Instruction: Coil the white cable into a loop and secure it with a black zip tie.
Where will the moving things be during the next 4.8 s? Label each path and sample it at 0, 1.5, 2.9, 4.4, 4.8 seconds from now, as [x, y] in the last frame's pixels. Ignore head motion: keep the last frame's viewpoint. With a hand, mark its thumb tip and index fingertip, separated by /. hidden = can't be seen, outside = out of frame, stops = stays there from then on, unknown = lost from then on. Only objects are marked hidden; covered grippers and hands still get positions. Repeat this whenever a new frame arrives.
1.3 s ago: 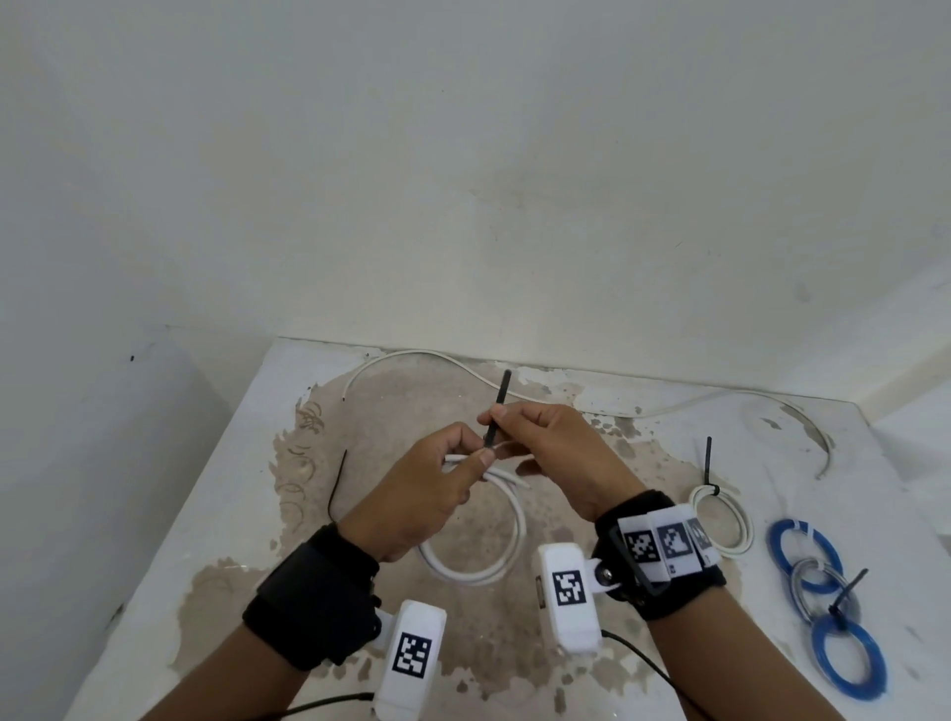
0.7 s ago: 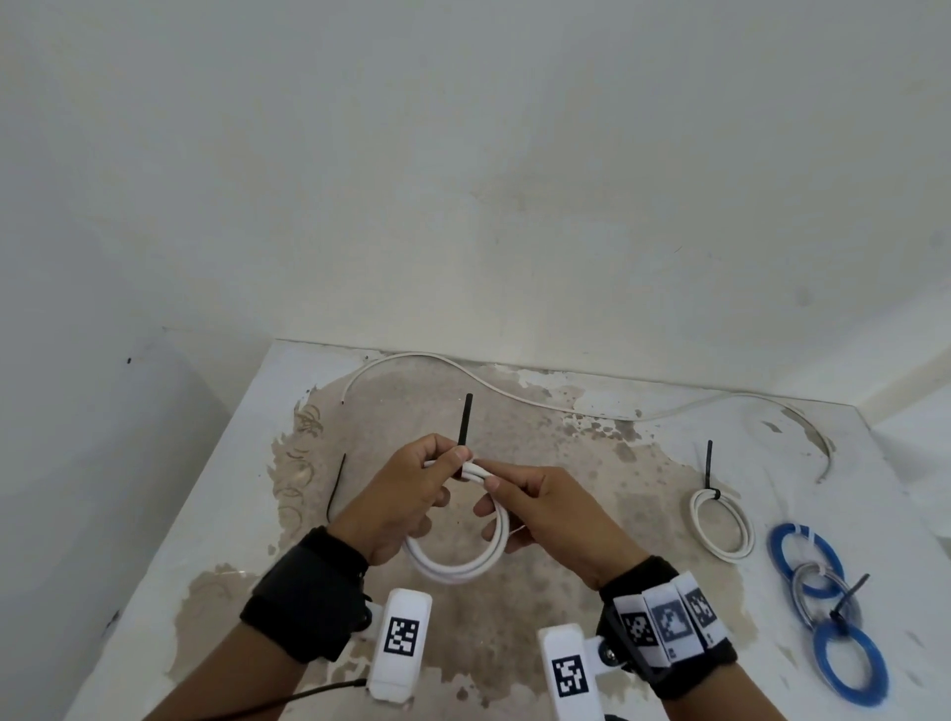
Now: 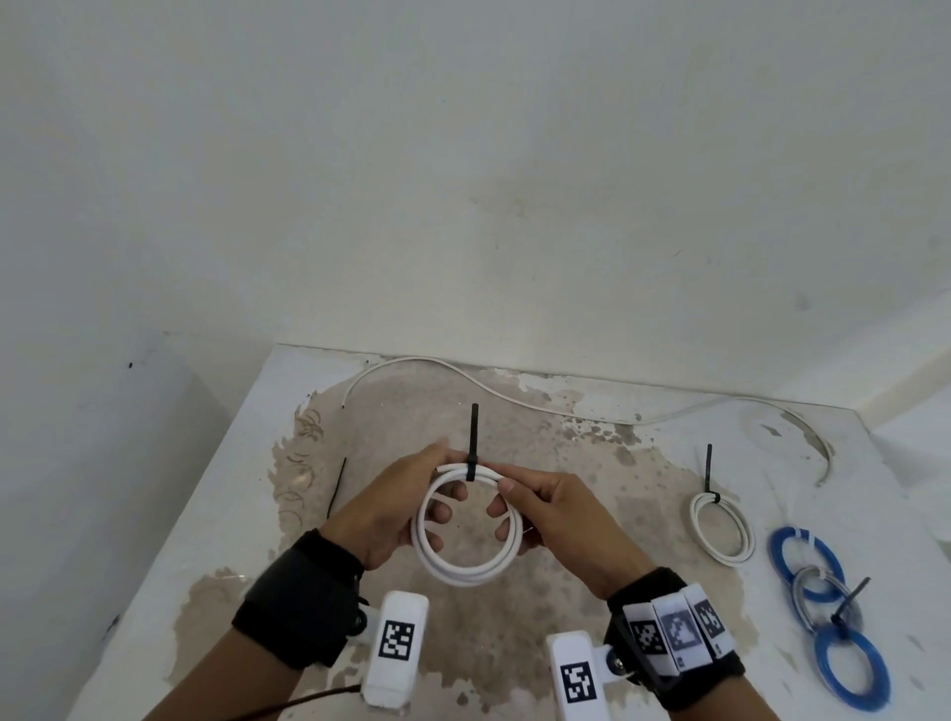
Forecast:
white cable: [468, 523] [509, 509] [733, 564] [730, 577] [736, 578]
black zip tie: [473, 442] [512, 427] [730, 504] [732, 515] [736, 514]
left hand: [458, 440]/[484, 469] [495, 432]/[518, 439] [563, 623]/[532, 548] [565, 623]/[533, 550] [570, 623]/[548, 560]
right hand: [501, 481]/[478, 464] [544, 523]/[524, 517] [730, 601]/[719, 588] [738, 620]/[725, 604] [734, 623]/[734, 599]

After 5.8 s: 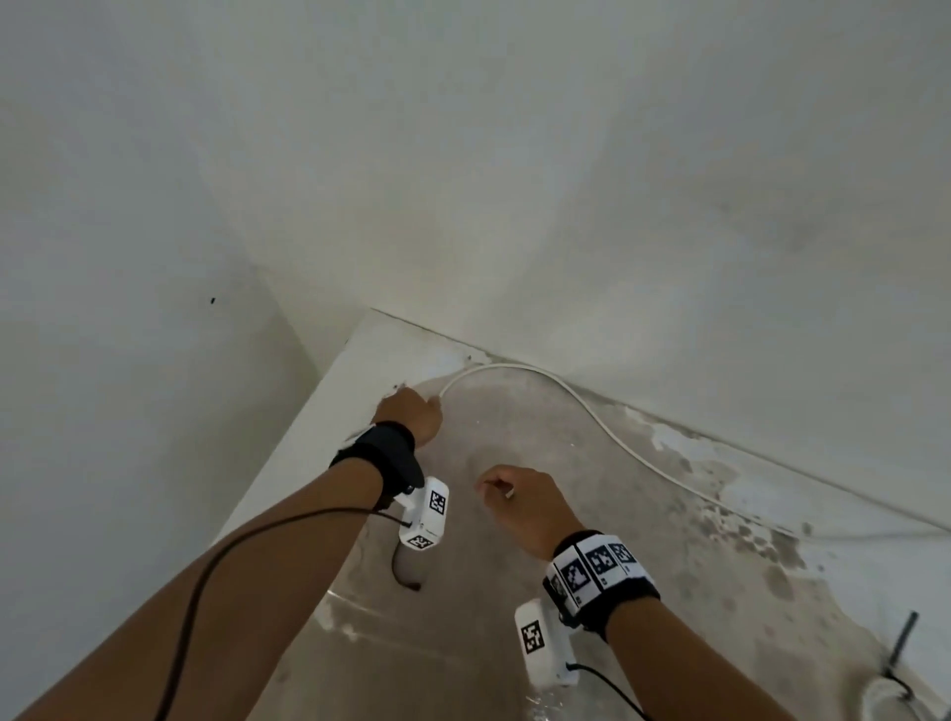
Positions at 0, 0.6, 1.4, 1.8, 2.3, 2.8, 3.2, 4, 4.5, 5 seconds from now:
white cable: [698, 495] [717, 503] [726, 698] [712, 696] [711, 682] outside [578, 701] [598, 640] [626, 645] [632, 609]
left hand: [437, 400]/[417, 409] [542, 519]/[547, 498] outside outside outside outside [630, 711]/[615, 705] [603, 702]/outside [663, 698]/outside [701, 663]/[729, 704]
right hand: [487, 486]/[476, 489] [545, 485]/[531, 495] outside outside outside outside outside [697, 707]/[674, 695] [772, 712]/[717, 692] [720, 649]/[737, 646]

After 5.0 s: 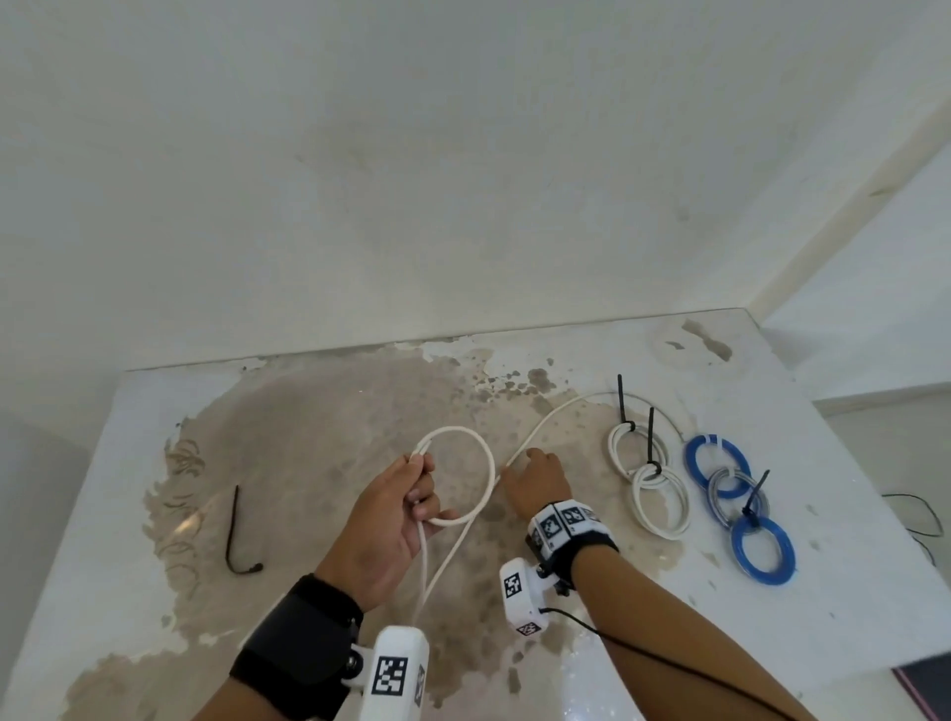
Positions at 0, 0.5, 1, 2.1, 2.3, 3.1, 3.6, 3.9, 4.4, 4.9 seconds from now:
white cable: [458, 483] [442, 487] [372, 500] [381, 512] [403, 529] [514, 522] [544, 501] [562, 495] [556, 485] [523, 475]
left hand: [418, 457]/[436, 468] [406, 458]/[427, 466] [327, 477]/[345, 485] [344, 481]/[358, 511] [381, 483]/[387, 521] [502, 478]/[499, 525] [513, 447]/[516, 484] [532, 438]/[552, 474] [527, 437]/[537, 472] [479, 425]/[499, 463]
right hand: [504, 466]/[523, 459] [466, 492]/[463, 470] [428, 480]/[423, 505] [428, 462]/[417, 443] [432, 495]/[401, 487] [525, 534]/[517, 548] [542, 487]/[548, 501] [550, 443]/[556, 469] [538, 424]/[536, 445] [545, 427]/[519, 441]

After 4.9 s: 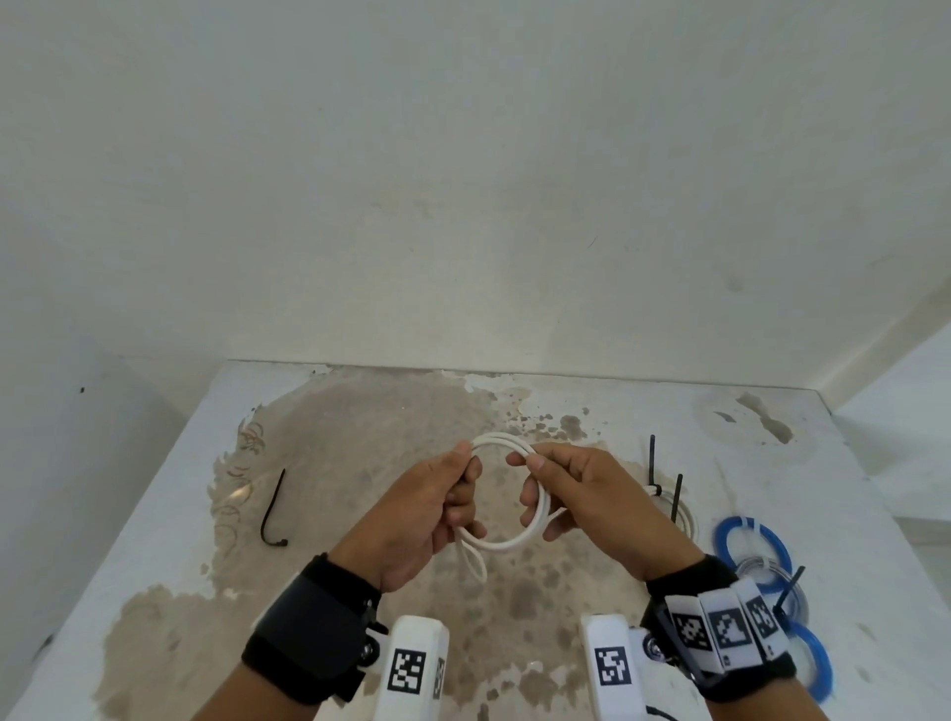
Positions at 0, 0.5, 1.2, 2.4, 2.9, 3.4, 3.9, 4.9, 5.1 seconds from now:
white cable: [501, 494] [475, 401] [438, 435] [477, 501] [481, 521] [491, 524] [503, 505] [481, 490] [454, 443]
left hand: [469, 441]/[478, 477] [422, 379]/[448, 394] [385, 408]/[406, 425] [459, 440]/[467, 480] [479, 448]/[465, 496] [466, 435]/[482, 505] [478, 446]/[497, 482] [448, 436]/[459, 460] [405, 412]/[424, 429]
right hand: [529, 455]/[505, 464] [485, 487]/[466, 497] [482, 524]/[486, 533] [518, 460]/[486, 438] [517, 485]/[487, 465] [490, 473]/[497, 498] [500, 450]/[508, 478] [501, 447]/[473, 430] [516, 453]/[492, 478]

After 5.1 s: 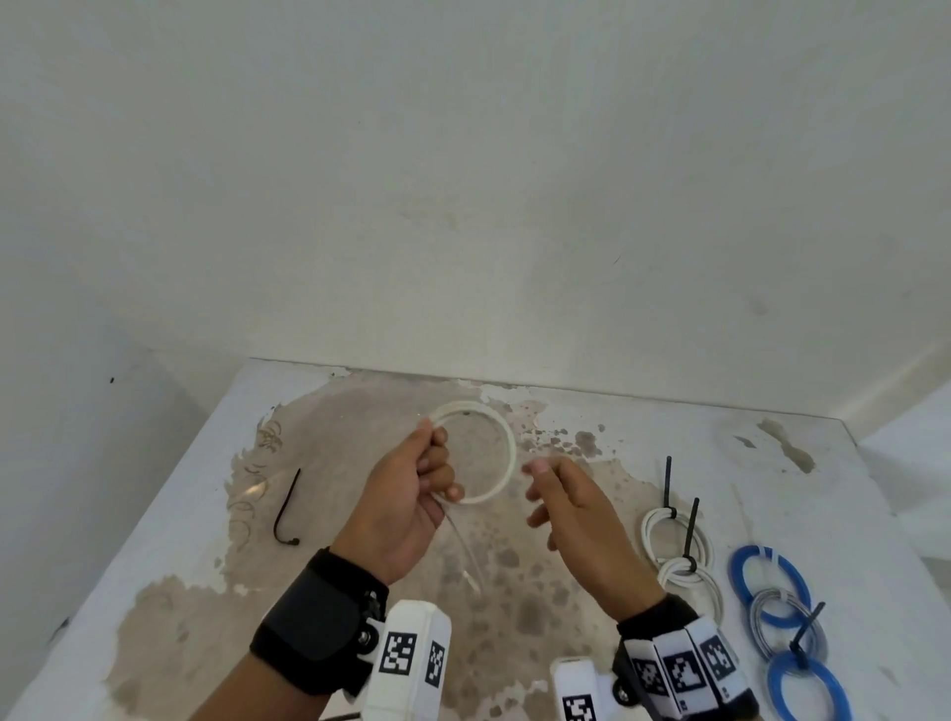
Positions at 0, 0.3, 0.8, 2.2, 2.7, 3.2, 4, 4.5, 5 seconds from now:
white cable: [473, 453] [461, 434] [489, 495] [478, 490] [479, 520] [476, 546] [442, 571] [332, 545] [260, 521]
left hand: [426, 419]/[443, 438] [411, 411]/[433, 424] [453, 455]/[451, 483] [432, 438]/[443, 464] [462, 461]/[463, 490] [472, 465]/[458, 515] [434, 497]/[437, 538] [320, 479]/[324, 496] [247, 472]/[233, 482]
right hand: [534, 467]/[508, 490] [511, 479]/[475, 500] [531, 468]/[510, 440] [538, 471]/[517, 444] [521, 486]/[499, 460] [518, 502]/[486, 477] [457, 520]/[433, 507] [353, 497]/[331, 494] [282, 472]/[263, 476]

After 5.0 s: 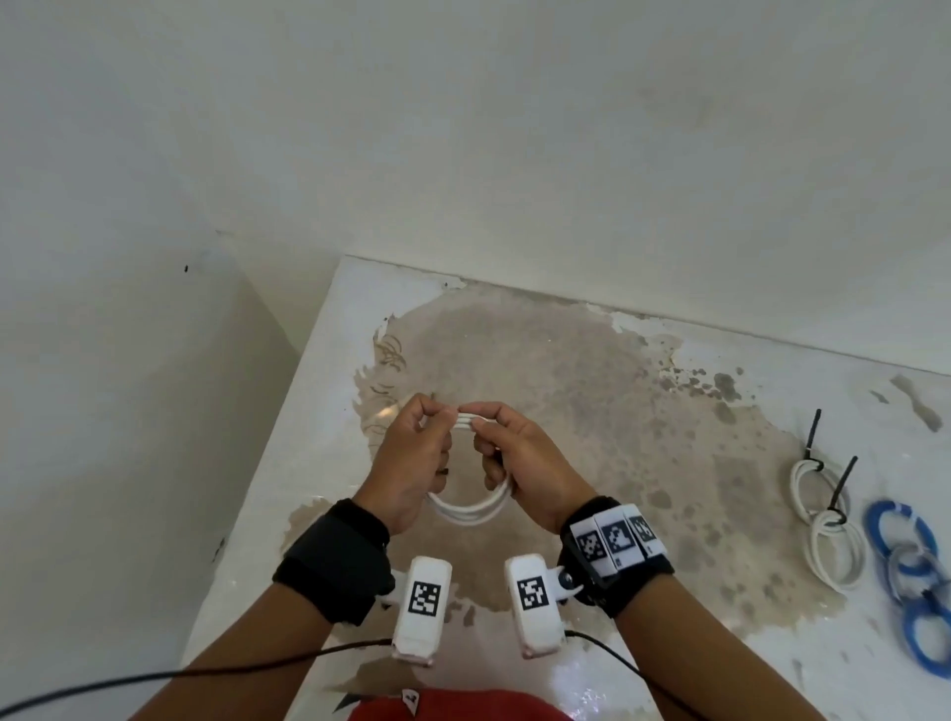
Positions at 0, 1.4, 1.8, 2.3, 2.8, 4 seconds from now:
white cable: [468, 468] [613, 477] [729, 499] [784, 511] [805, 512] [806, 478]
black zip tie: hidden [658, 461] [770, 470] [839, 465] [861, 470] [806, 455]
left hand: [445, 412]/[437, 425] [590, 423]/[592, 438] [707, 445]/[722, 439] [758, 453]/[788, 454] [798, 438]/[801, 441] [790, 436]/[828, 439]
right hand: [481, 414]/[456, 416] [662, 466]/[665, 469] [778, 495]/[789, 493] [858, 506]/[857, 492] [879, 462]/[890, 439] [830, 442]/[825, 416]

